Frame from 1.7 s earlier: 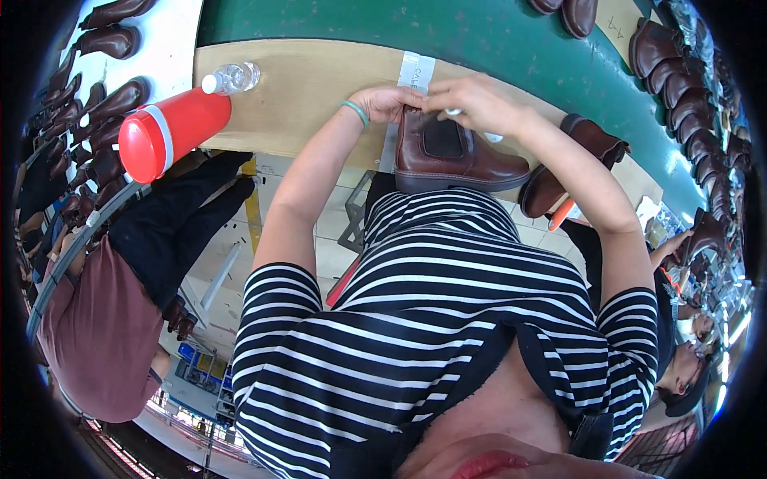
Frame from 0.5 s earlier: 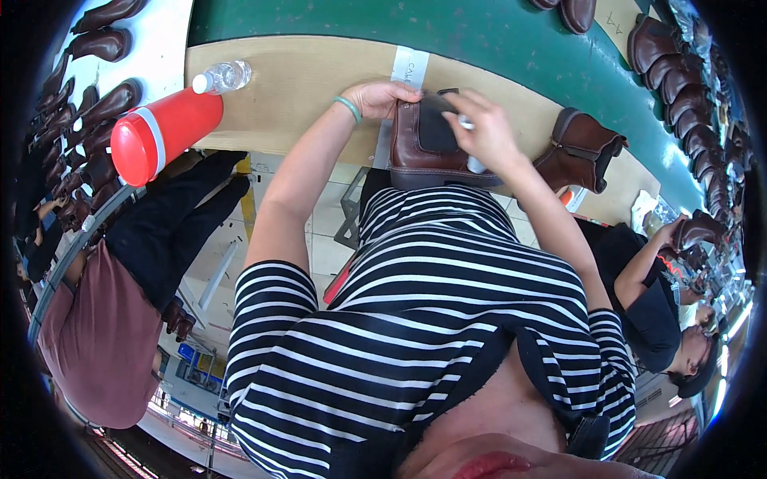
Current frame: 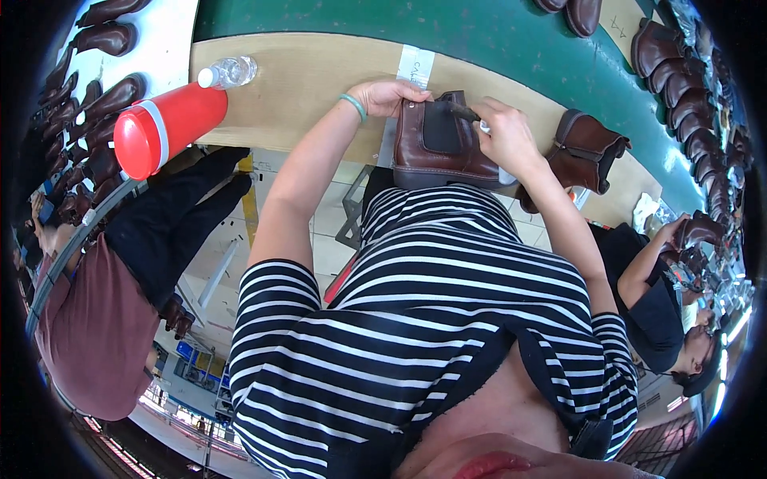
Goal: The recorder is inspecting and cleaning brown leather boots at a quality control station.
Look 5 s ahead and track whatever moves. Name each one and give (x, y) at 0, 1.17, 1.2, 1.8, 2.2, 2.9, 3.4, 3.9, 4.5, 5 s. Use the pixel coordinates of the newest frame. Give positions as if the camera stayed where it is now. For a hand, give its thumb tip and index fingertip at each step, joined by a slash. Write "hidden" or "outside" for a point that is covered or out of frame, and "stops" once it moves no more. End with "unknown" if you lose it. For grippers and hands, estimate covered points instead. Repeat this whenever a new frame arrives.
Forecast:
brown leather boot: (443, 151) (447, 155) (446, 153) (450, 152) (447, 152) (372, 119) (367, 114) stops
small dark rubber block: (463, 111) (461, 128) (472, 123) (459, 71) (439, 89) (491, 111) stops
white cloth: (501, 165) (500, 170) (517, 175) (529, 52) (531, 93) (528, 150) (437, 81) (378, 32) (424, 37) (500, 40)
small clear plastic bottle: (230, 73) (230, 73) (230, 73) (230, 73) (230, 73) (230, 73) (224, 69) (300, 8) outside (238, 45)
left hand: (428, 93)/(436, 105) (429, 97)/(438, 106) (429, 98)/(439, 107) (430, 101)/(441, 106) (428, 102)/(438, 108) (331, 69)/(342, 68) (257, 54)/(218, 67) (311, 15)/outside outside (274, 39)/(243, 35)
right hand: (473, 124)/(465, 107) (483, 129)/(469, 119) (489, 127)/(473, 115) (485, 73)/(461, 66) (471, 89)/(445, 87) (501, 125)/(503, 102) (419, 60)/(404, 43) (345, 20)/(348, 9) (406, 18)/outside (480, 20)/(478, 13)

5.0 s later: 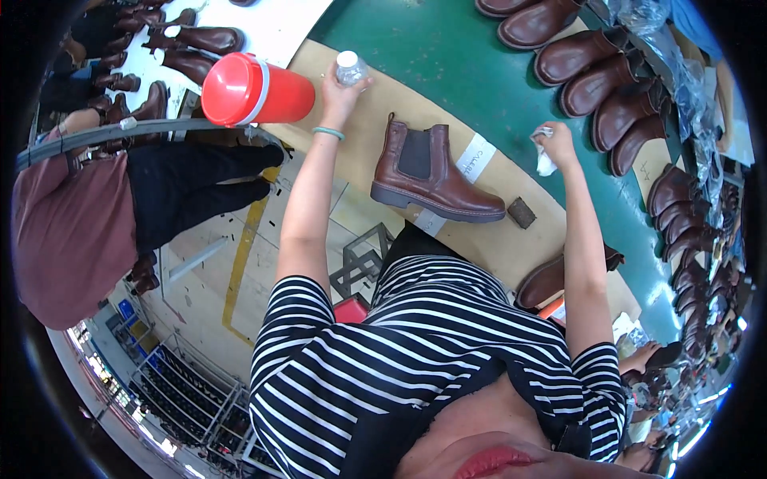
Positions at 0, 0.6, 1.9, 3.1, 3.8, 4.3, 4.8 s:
brown leather boot: (429, 180) (422, 180) (427, 177) (420, 161) (425, 164) stops
brown leather boot: (551, 278) (551, 278) (551, 278) (538, 217) (506, 197) (539, 213) (539, 213)
white cloth: (545, 156) (470, 134) (496, 117) (550, 269) (523, 251) (552, 279) (571, 291)
small clear plastic bottle: (350, 69) (341, 82) stops
brown leather boot: hidden hidden hidden (639, 144) (639, 144) (639, 144) (621, 135)
left hand: (374, 81)/(349, 62) (400, 126)/(412, 108) (397, 119)/(411, 94) (407, 221)/(431, 225) (372, 200)/(389, 196) (652, 168)/(656, 149) (638, 96)/(632, 89)
right hand: (536, 135)/(537, 128) (445, 128)/(446, 124) (473, 97)/(477, 92) (547, 241)/(548, 239) (521, 225)/(518, 214) (552, 262)/(553, 255) (577, 274)/(576, 271)

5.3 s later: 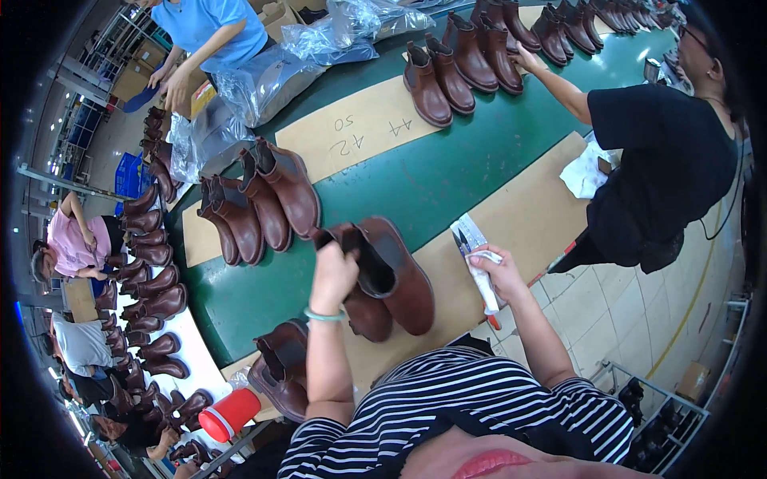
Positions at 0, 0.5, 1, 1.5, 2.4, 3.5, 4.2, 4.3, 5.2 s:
white cloth: (483, 278) (466, 274) (425, 250) (414, 247) (467, 240) (425, 297) (435, 260) (412, 273) (499, 278)
brown leather boot: (360, 302) (387, 325) (391, 328) (388, 319) (385, 330) (385, 330) (391, 317) (390, 316) (386, 310)
brown leather boot: (398, 275) (426, 305) (426, 305) (426, 305) (426, 305) (428, 314) (427, 297) stops
left hand: (354, 249)/(352, 236) (388, 272)/(368, 248) (398, 251)/(394, 247) (378, 260)/(370, 249) (395, 251)/(393, 246) (401, 304)/(371, 281) (370, 282)/(357, 266) (371, 300)/(333, 279) (313, 307)/(310, 290)
right hand: (471, 261)/(471, 254) (449, 253)/(451, 244) (399, 240)/(402, 232) (388, 241)/(392, 231) (441, 229)/(443, 223) (403, 290)/(402, 283) (406, 254)/(405, 246) (385, 274)/(384, 266) (475, 271)/(474, 262)

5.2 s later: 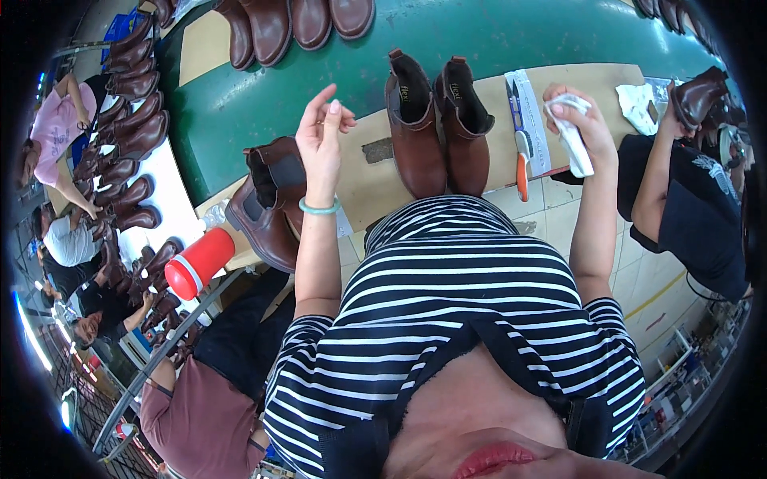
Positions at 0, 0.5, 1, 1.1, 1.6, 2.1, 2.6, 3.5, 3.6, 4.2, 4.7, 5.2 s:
white cloth: (570, 134) (540, 188) (519, 134) (523, 129) (507, 217) (440, 201) (433, 189) (424, 185) (424, 184) (426, 184) (478, 212) (502, 211)
brown leather boot: (416, 134) (416, 134) (422, 142) (424, 144) (426, 147) (420, 137) (419, 133) (423, 119) (424, 118) (430, 121) (445, 143) (445, 143)
purple thread snips: (515, 105) (515, 105) (516, 103) (524, 104) (506, 171) (439, 143) (432, 128) (433, 120) (433, 119) (432, 118) (500, 152) (512, 154)
left hand: (339, 105)/(337, 87) (424, 102)/(423, 90) (412, 75)/(410, 76) (409, 70)/(406, 72) (420, 97)/(427, 87) (419, 91)/(418, 86) (423, 87)/(418, 83) (428, 91)/(420, 88) (427, 91)/(419, 88) (430, 89)/(421, 86) (419, 41)/(405, 44) (422, 106)/(411, 90)
right hand: (549, 114)/(547, 107) (529, 158)/(530, 155) (507, 103)/(518, 98) (513, 95)/(518, 92) (486, 180)/(473, 156) (421, 154)/(429, 139) (419, 136)/(424, 127) (418, 124)/(417, 123) (419, 123)/(418, 123) (418, 122)/(416, 123) (482, 155)/(482, 145) (490, 162)/(492, 148)

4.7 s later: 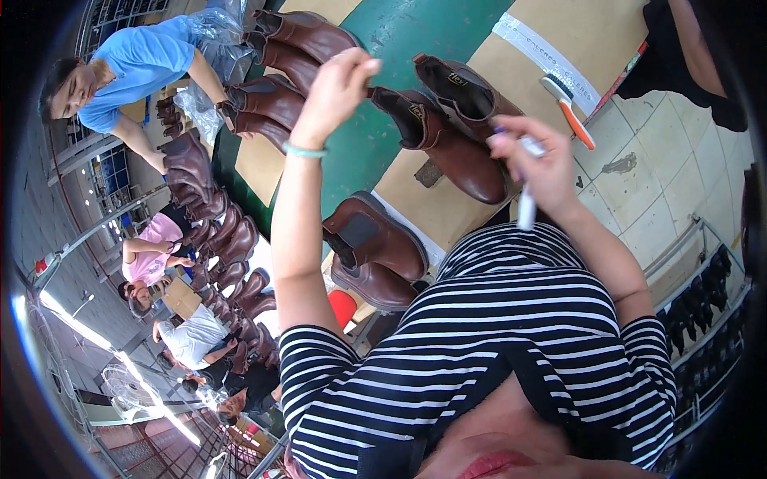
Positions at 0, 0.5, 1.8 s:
white cloth: (527, 198) (556, 183) (466, 180)
brown leather boot: (448, 146) (448, 146) (419, 137)
purple thread snips: (499, 132) (515, 125) (432, 129)
left hand: (376, 67)/(371, 77) (426, 120)/(409, 109) (408, 122)/(410, 117)
right hand: (499, 137)/(497, 125) (515, 137)/(512, 120) (434, 142)/(438, 124)

